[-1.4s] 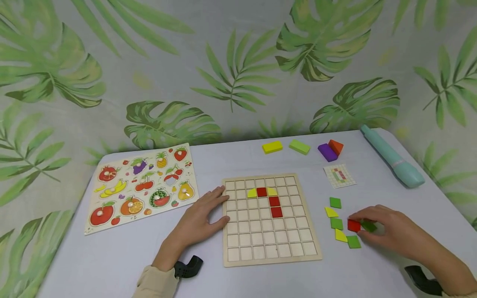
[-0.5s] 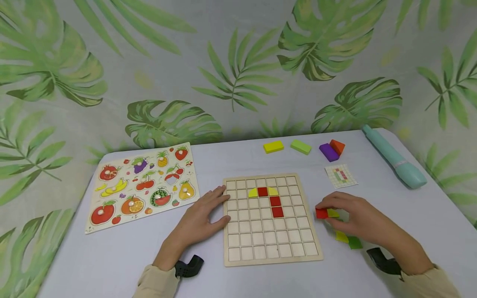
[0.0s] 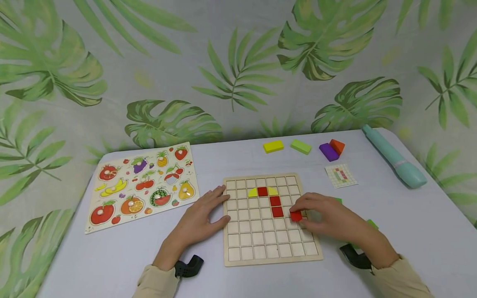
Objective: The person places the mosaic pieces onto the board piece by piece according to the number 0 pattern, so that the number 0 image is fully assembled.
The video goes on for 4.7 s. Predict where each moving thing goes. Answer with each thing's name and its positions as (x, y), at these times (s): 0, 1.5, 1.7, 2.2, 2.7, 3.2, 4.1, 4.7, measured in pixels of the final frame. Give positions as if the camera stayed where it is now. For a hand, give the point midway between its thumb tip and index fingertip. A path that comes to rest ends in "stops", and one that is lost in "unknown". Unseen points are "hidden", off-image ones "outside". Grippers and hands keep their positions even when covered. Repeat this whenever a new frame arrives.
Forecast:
red square tile: (296, 216) (279, 224) stops
yellow quarter-circle tile: (332, 212) (332, 212) (332, 212) (332, 212) (332, 213) (332, 214) (324, 215) (311, 219)
right hand: (297, 218) (283, 225) (289, 221) (317, 215) (335, 214) (330, 215) (322, 216) (309, 221)

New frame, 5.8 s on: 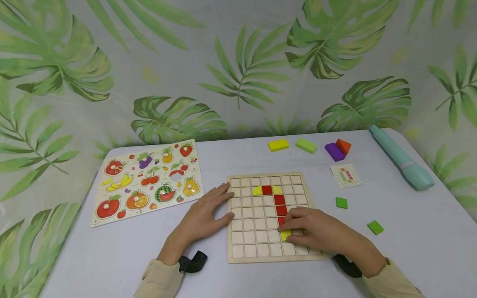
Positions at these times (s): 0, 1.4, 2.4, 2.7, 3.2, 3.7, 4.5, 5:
green square tile: (341, 203) (341, 203) (341, 203) (342, 202) (326, 203) (293, 213) (274, 235) (274, 235)
right hand: (285, 235) (285, 235) (332, 205) (342, 204) (326, 205) (294, 215) (275, 237) (298, 229)

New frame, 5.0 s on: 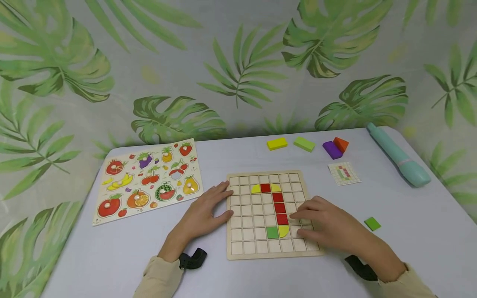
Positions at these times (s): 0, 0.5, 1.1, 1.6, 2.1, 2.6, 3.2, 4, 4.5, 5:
yellow quarter-circle tile: (342, 237) (342, 237) (343, 236) (339, 226) (339, 221) (336, 219) (292, 220) (261, 231) stops
right hand: (296, 226) (329, 226) (341, 238) (340, 225) (336, 222) (334, 221) (293, 222) (260, 232) stops

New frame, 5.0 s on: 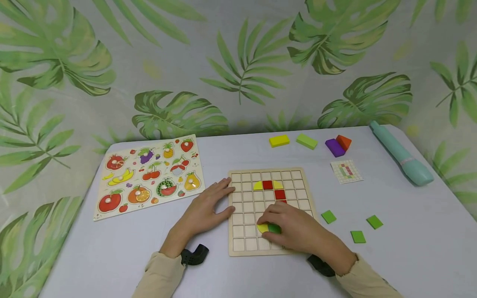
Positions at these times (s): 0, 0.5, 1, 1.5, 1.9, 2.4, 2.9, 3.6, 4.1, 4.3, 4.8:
green square tile: (329, 217) (329, 217) (329, 217) (331, 215) (326, 213) (299, 206) (270, 211) (261, 218) stops
right hand: (264, 230) (284, 224) (316, 215) (330, 216) (325, 214) (298, 209) (270, 212) (261, 217) (270, 216) (284, 216) (325, 221)

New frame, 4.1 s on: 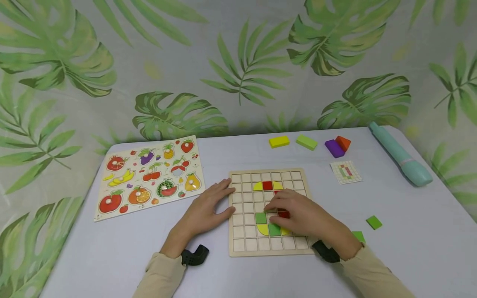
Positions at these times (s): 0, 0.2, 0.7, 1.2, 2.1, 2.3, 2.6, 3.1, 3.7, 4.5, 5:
green square tile: (359, 236) (359, 236) (359, 236) (359, 236) (336, 219) (324, 212) (305, 205) (275, 203) (260, 208) stops
right hand: (270, 216) (284, 216) (325, 222) (352, 236) (333, 222) (322, 215) (304, 208) (275, 205) (260, 207) (288, 206) (329, 208)

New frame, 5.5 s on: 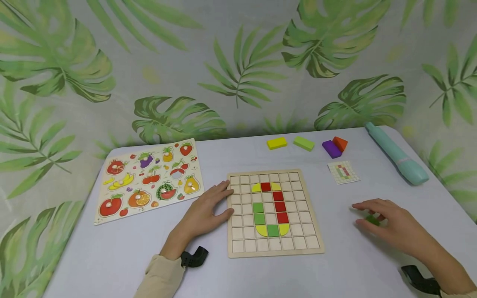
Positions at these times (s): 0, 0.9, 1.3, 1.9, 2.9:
green square tile: (372, 221) (368, 220) (352, 214) (321, 200) hidden
right hand: (356, 215) (365, 221) (350, 213) (322, 201) unknown

